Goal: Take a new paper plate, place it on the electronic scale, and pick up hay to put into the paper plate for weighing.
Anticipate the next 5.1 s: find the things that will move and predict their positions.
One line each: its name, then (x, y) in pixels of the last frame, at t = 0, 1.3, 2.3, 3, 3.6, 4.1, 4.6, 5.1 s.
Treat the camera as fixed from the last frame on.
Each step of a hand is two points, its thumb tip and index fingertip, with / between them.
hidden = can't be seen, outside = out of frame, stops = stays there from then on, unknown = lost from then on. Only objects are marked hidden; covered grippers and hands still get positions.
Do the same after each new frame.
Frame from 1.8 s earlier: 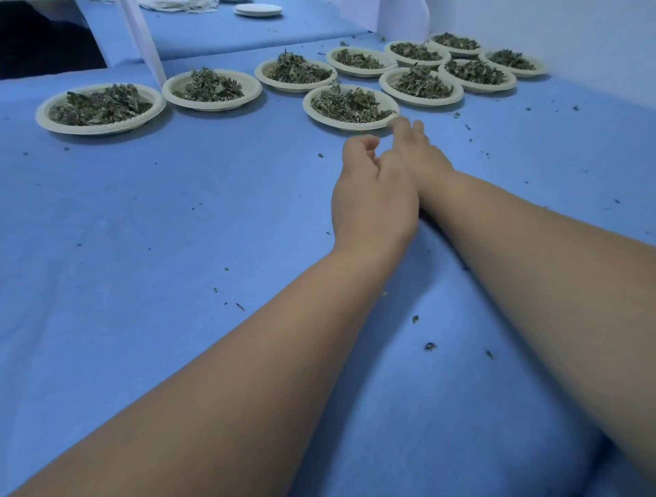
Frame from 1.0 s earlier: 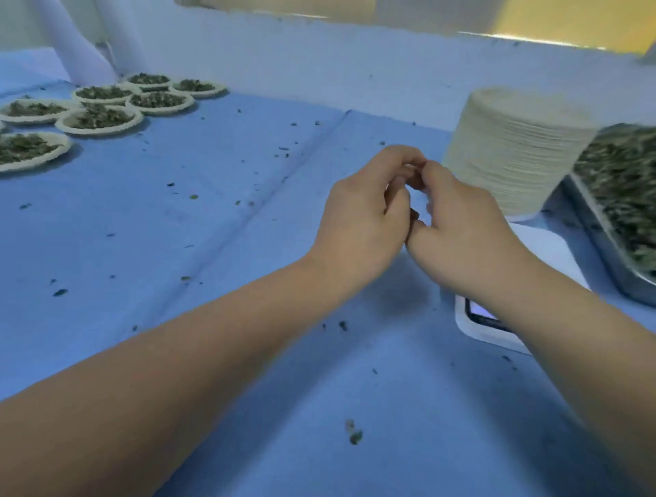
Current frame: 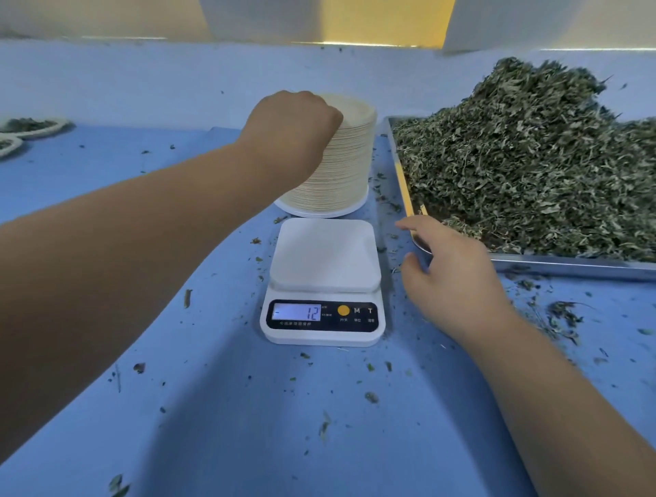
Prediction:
beige paper plate: (338, 108) (340, 108) (332, 96) (351, 231) (327, 252) stops
left hand: (290, 129)/(310, 135) (298, 125)/(312, 124) (271, 102)/(284, 87) (283, 231)/(297, 222) (272, 233)/(279, 216) (244, 220)/(264, 212) (255, 217)/(277, 215) (258, 223)/(280, 221)
right hand: (411, 254)/(397, 220) (407, 257)/(402, 214) (408, 255)/(401, 214) (402, 248)/(396, 233) (410, 270)/(397, 270) (413, 248)/(417, 235) (406, 259)/(421, 235) (425, 203)/(449, 204)

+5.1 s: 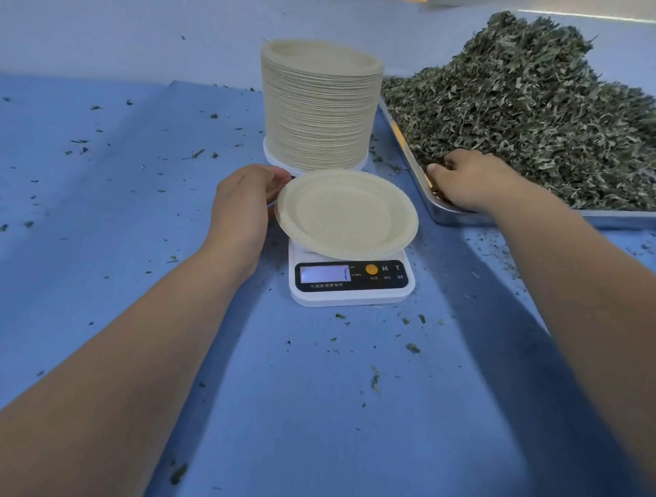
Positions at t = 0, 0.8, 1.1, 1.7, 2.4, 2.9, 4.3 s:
right hand: (430, 162)/(448, 163) (438, 168)/(455, 184) (443, 168)/(451, 181) (434, 173)/(438, 183) (411, 163)/(435, 202) (427, 158)/(450, 187) (327, 149)/(338, 172)

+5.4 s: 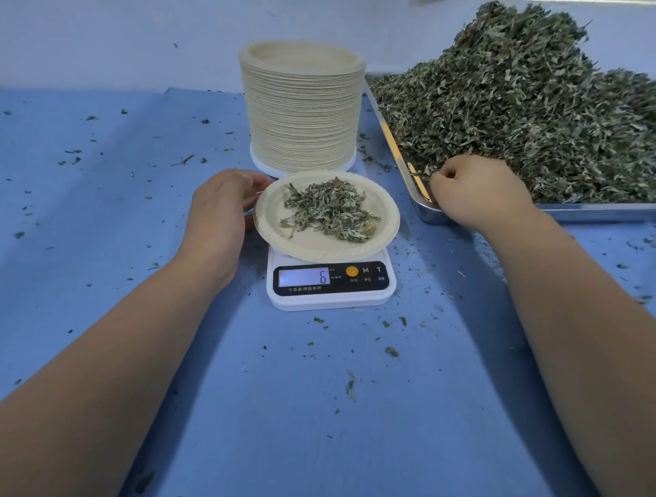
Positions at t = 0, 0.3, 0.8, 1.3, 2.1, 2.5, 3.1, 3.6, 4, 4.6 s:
right hand: (442, 175)/(445, 191) (453, 169)/(458, 183) (457, 171)/(474, 193) (465, 173)/(484, 196) (466, 175)/(468, 193) (439, 176)/(455, 198) (411, 170)/(439, 202) (405, 112)/(422, 167) (313, 136)/(344, 174) (439, 133)/(456, 161)

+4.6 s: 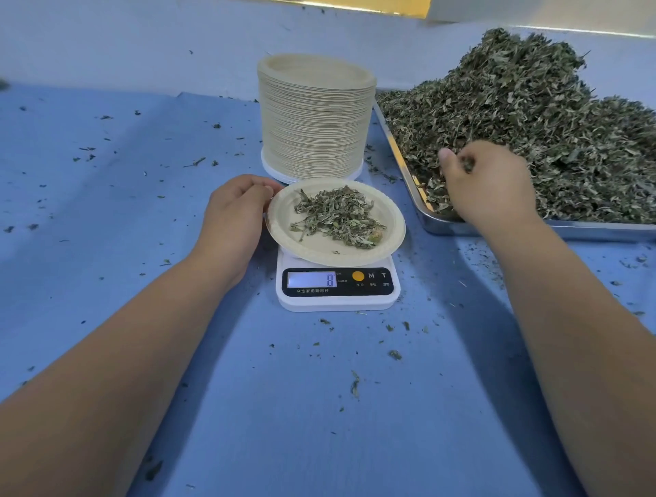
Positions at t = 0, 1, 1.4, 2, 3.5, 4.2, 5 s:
small clump of hay: hidden hidden (330, 189) (331, 195) (343, 199) stops
left hand: (264, 195)/(284, 193) (259, 193)/(282, 192) (253, 185)/(273, 186) (255, 187)/(275, 187) (256, 188)/(277, 189) stops
right hand: (445, 149)/(459, 176) (328, 198)/(324, 184) (338, 167)/(332, 165) (339, 168)/(333, 161) (367, 111)/(387, 165) (392, 140)/(414, 181) (399, 160)/(406, 176)

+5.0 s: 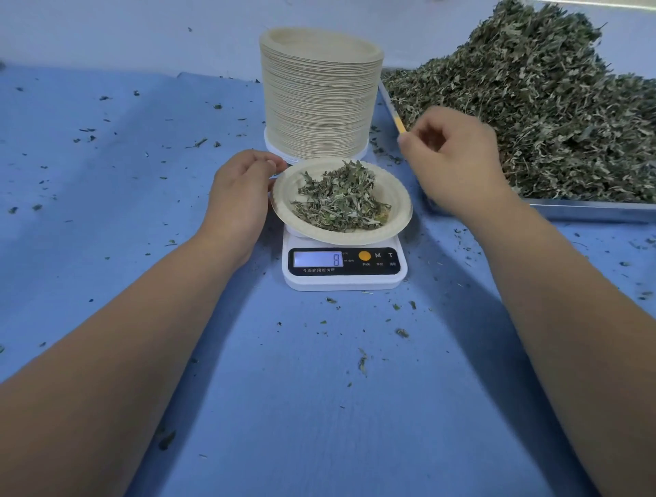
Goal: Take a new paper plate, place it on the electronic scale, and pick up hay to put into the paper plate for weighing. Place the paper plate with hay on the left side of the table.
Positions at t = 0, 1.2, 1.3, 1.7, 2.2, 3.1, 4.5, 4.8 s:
beige paper plate: (342, 201) (342, 201) (342, 201) (342, 201) (342, 201) (344, 200) outside outside
handful of hay: (341, 199) (341, 199) (341, 199) (341, 199) (341, 199) (340, 202) outside outside
small clump of hay: (350, 176) (345, 158) (354, 147) (444, 127) hidden hidden hidden hidden
left hand: (264, 170)/(284, 169) (267, 167)/(286, 167) (267, 168)/(286, 168) (267, 168)/(287, 168) (268, 170)/(287, 169) (288, 146)/(305, 160) outside outside
right hand: (407, 136)/(414, 154) (356, 137)/(353, 131) (367, 129)/(363, 121) (447, 128)/(457, 108) (388, 162)/(379, 151) (390, 161)/(419, 187) outside outside

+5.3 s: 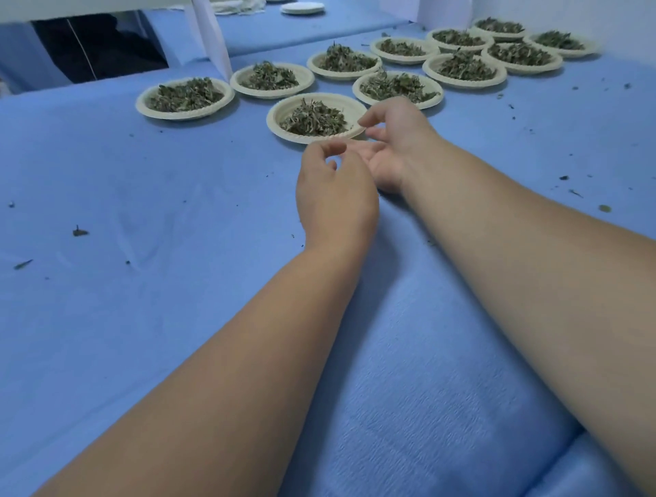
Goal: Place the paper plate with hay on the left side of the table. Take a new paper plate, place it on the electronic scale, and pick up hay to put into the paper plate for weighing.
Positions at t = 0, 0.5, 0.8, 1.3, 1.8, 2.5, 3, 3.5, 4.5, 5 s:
left hand: (342, 161)/(347, 145) (354, 165)/(366, 153) (380, 166)/(380, 147) outside unknown
right hand: (357, 130)/(353, 134) (355, 131)/(350, 125) (366, 149)/(357, 152) outside unknown

